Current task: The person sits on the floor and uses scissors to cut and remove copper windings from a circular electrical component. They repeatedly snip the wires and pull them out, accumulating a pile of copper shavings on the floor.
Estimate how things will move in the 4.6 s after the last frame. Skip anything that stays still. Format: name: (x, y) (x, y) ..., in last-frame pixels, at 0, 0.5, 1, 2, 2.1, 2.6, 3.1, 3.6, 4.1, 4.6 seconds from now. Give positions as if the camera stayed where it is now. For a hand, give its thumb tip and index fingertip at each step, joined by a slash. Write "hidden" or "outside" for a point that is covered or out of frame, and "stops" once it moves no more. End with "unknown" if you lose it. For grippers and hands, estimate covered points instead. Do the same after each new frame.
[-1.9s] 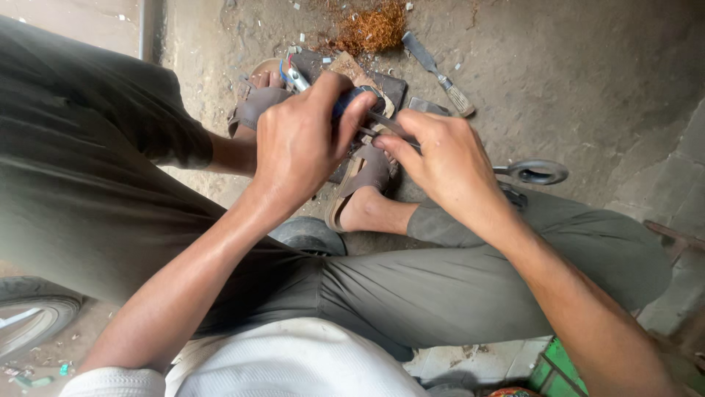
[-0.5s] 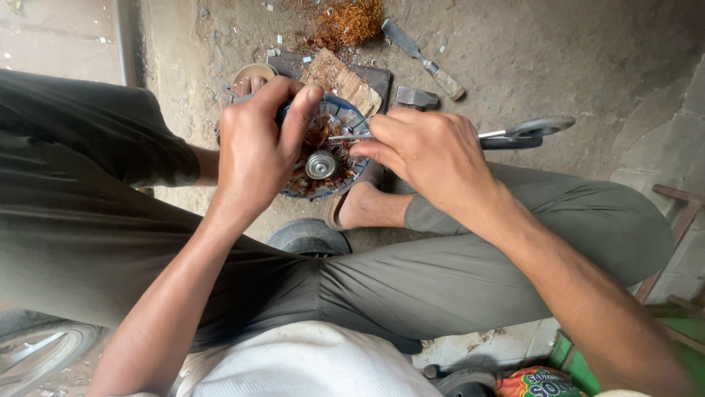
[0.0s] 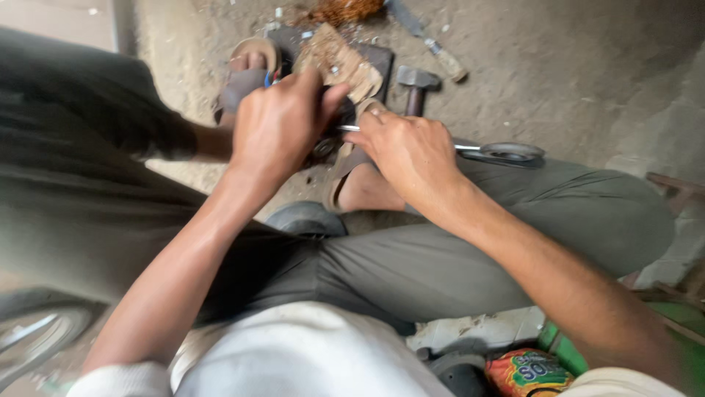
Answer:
round blue-rimmed motor stator with copper windings: (325, 127) (303, 109) (349, 107) (316, 83) (312, 75) (323, 92) (363, 94) (292, 78) (317, 89) (366, 106)
large metal scissors: (441, 143) (436, 159) (436, 132) (345, 212) (344, 223) (340, 198) (352, 207) (365, 221) (358, 201) (368, 203)
left hand: (355, 85)/(314, 96) (243, 34)/(267, 69) (265, 34)/(313, 50) (237, 43)/(265, 21) (233, 41)/(259, 16) (258, 73)/(276, 52) (333, 93)/(333, 64) (210, 36)/(245, 37) (243, 52)/(271, 42) (341, 78)/(342, 56)
right hand: (349, 136)/(371, 132) (433, 115)/(414, 106) (436, 78)/(419, 81) (336, 163)/(342, 165) (334, 173)/(340, 174) (336, 153)/(346, 161) (355, 155)/(343, 180) (350, 182)/(339, 180) (345, 165)/(338, 173) (376, 152)/(355, 178)

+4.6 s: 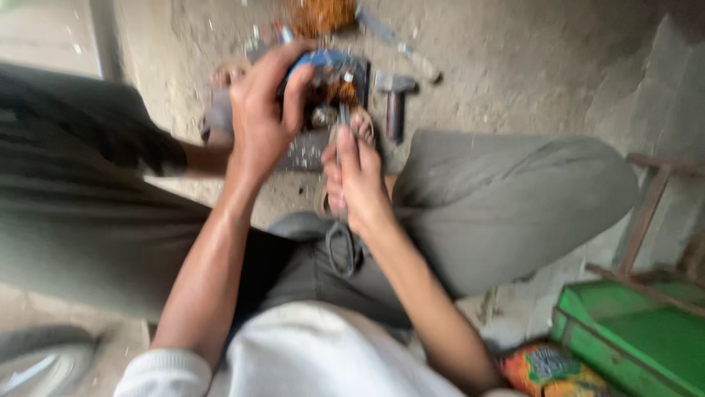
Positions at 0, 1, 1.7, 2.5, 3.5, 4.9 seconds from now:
round blue-rimmed motor stator with copper windings: (328, 86) (309, 91) (269, 79) (316, 95) (305, 90) (294, 59)
large metal scissors: (345, 187) (359, 168) (371, 161) (373, 140) (391, 116) (326, 201)
left hand: (303, 61)/(302, 44) (258, 45)/(274, 49) (213, 32)/(237, 49) (299, 61)/(296, 52) (268, 41)/(277, 41) (234, 72)/(231, 43)
right hand: (345, 138)/(330, 166) (337, 144)/(334, 153) (358, 133)/(341, 138) (343, 124)/(347, 132) (359, 117)/(371, 125) (319, 168)/(309, 173)

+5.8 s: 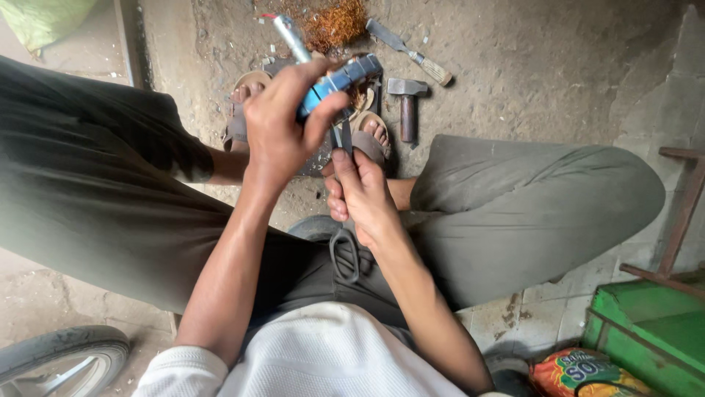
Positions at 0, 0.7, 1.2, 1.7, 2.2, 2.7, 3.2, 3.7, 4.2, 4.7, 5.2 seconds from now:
round blue-rimmed motor stator with copper windings: (342, 86) (296, 66) (310, 77) (335, 70) (342, 92) (313, 79) (300, 70) (299, 70) (311, 70) (325, 82) (326, 80)
large metal scissors: (346, 196) (334, 201) (335, 171) (323, 196) (342, 206) (366, 164) (345, 203) (331, 197) (332, 189) (349, 174) (339, 191)
left hand: (340, 99)/(322, 76) (223, 53)/(256, 64) (240, 67)/(270, 82) (296, 61)/(296, 49) (291, 64)/(299, 62) (252, 53)/(276, 35) (229, 51)/(264, 38) (234, 71)/(255, 38) (259, 59)/(265, 42) (273, 56)/(287, 55) (276, 55)/(292, 59)
right hand: (337, 153)/(331, 170) (323, 165)/(318, 169) (316, 144)/(317, 153) (322, 149)/(315, 156) (349, 138)/(339, 148) (365, 109)/(354, 117) (330, 161)/(330, 163) (320, 150)/(326, 159) (321, 135)/(322, 146) (326, 131)/(340, 129) (335, 148)/(332, 150)

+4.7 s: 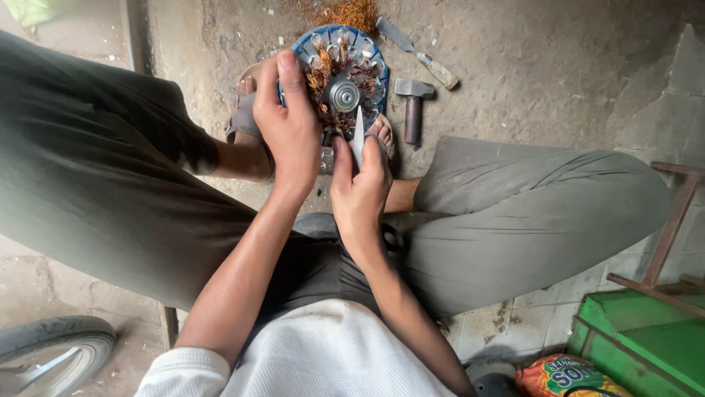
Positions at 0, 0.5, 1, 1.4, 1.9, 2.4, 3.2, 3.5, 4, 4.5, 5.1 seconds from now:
round blue-rimmed motor stator with copper windings: (338, 85) (338, 84) (316, 71) (319, 68) (328, 68) (320, 69) (335, 109) (340, 94) (328, 86) (311, 74) (316, 84)
large metal scissors: (359, 176) (348, 193) (349, 206) (343, 194) (340, 167) (341, 178) (369, 214) (377, 182) (408, 162) (341, 204) (341, 221)
left hand: (289, 58)/(302, 58) (291, 58)/(305, 62) (260, 52)/(293, 41) (254, 50)/(291, 36) (268, 60)/(293, 83) (296, 65)/(288, 48) (293, 85)/(305, 87) (270, 83)/(323, 71) (262, 54)/(296, 44) (246, 60)/(270, 35) (260, 78)/(274, 43)
right hand: (338, 134)/(352, 132) (346, 150)/(342, 153) (345, 172)/(334, 172) (338, 160)/(334, 160) (320, 142)/(324, 148) (324, 143)/(329, 154) (366, 165)/(351, 178) (393, 137)/(379, 142) (401, 124)/(384, 116) (328, 167)/(331, 166) (330, 170)/(333, 174)

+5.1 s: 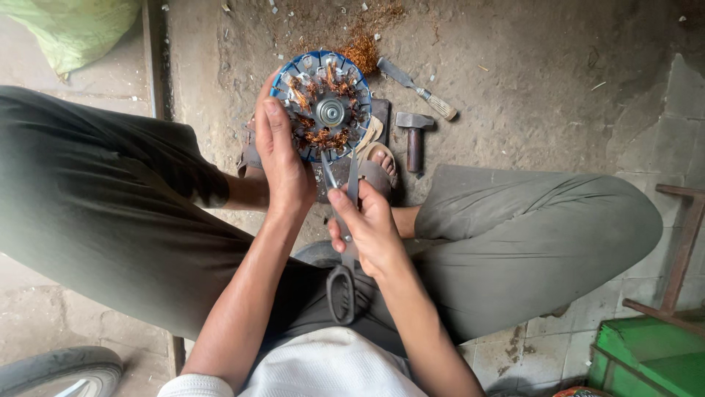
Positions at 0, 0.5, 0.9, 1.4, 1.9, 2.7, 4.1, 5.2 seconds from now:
round blue-rimmed motor stator with copper windings: (322, 107) (334, 115) (345, 106) (361, 109) (374, 121) (404, 150) (297, 77) (330, 90)
large metal scissors: (346, 237) (372, 196) (345, 231) (345, 220) (349, 233) (344, 247) (377, 183) (384, 179)
left hand: (269, 103)/(283, 71) (284, 107)/(299, 79) (298, 109)/(303, 76) (334, 122)/(324, 85) (338, 131)/(334, 90) (416, 211)/(421, 191) (316, 75)/(338, 27) (341, 62)/(346, 32)
right hand: (335, 188)/(338, 191) (381, 162)/(379, 164) (332, 187)/(332, 190) (345, 171)/(341, 177) (352, 187)/(348, 194) (451, 166)/(391, 140) (355, 147)/(346, 158) (360, 134)/(353, 147)

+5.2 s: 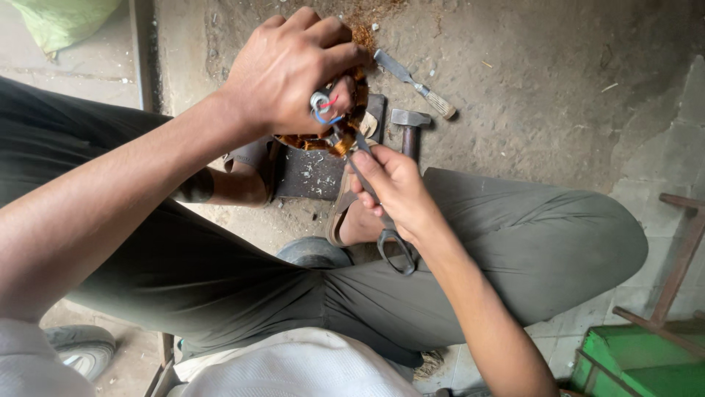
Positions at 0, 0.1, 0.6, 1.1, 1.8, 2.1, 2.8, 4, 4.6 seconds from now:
round blue-rimmed motor stator with copper windings: (328, 110) (308, 89) (321, 81) (335, 72) (357, 94) (332, 80) (311, 79) (329, 102) (282, 99)
large metal scissors: (382, 204) (377, 204) (355, 210) (359, 208) (368, 207) (362, 203) (333, 208) (351, 196) (348, 178)
left hand: (340, 82)/(347, 49) (318, 59)/(326, 26) unknown
right hand: (359, 156)/(352, 168) (358, 166)/(349, 170) (336, 168)/(327, 174) (343, 162)/(334, 167) (350, 155)/(345, 169) (346, 154)/(338, 167) (321, 163)/(315, 170) (333, 152)/(330, 167) (345, 132)/(342, 135)

